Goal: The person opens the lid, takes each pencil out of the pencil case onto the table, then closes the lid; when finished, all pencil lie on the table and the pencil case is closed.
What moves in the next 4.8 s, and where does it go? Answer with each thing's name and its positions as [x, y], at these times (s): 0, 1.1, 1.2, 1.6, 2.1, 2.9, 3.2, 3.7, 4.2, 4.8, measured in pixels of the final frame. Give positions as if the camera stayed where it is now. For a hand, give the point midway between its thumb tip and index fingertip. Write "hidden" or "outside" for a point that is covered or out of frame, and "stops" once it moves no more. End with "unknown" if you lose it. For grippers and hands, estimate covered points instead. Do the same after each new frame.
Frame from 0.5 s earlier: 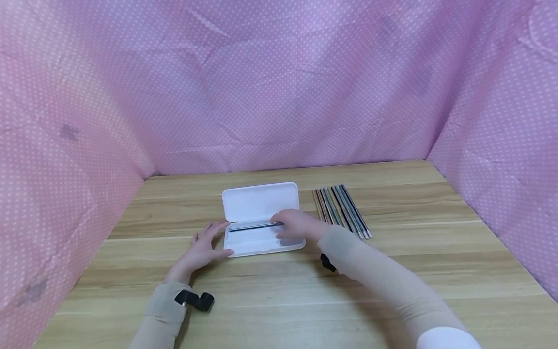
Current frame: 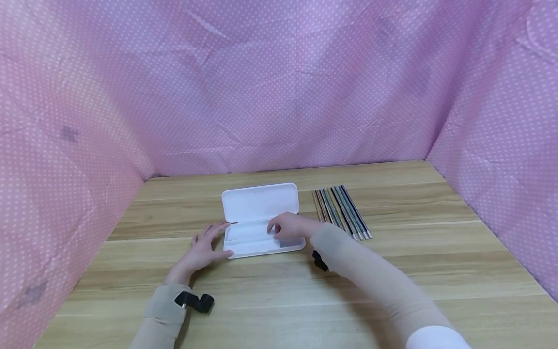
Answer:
black pencil: hidden [253, 229] [252, 228] [263, 220] [279, 219] [316, 214] [332, 210] [353, 202] [363, 201] [363, 206]
right hand: [269, 238] [265, 236] [264, 236] [270, 230] [285, 230] [321, 224] [336, 220] [355, 212] [363, 209] [364, 215]

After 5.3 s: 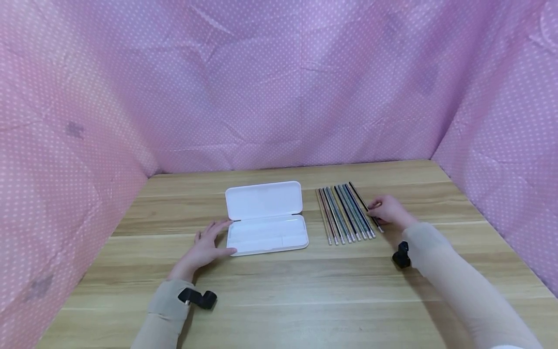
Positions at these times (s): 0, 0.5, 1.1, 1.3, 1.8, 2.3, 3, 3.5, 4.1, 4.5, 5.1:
white hinged pencil case: [266, 218] [266, 218] [266, 218] [266, 218] [266, 218] [266, 218] [266, 218] [266, 219] [264, 231] stops
right hand: [369, 214] [367, 215] [367, 216] [367, 216] [363, 208] [320, 195] [272, 193] [269, 199] [272, 229] [274, 248] [274, 260]

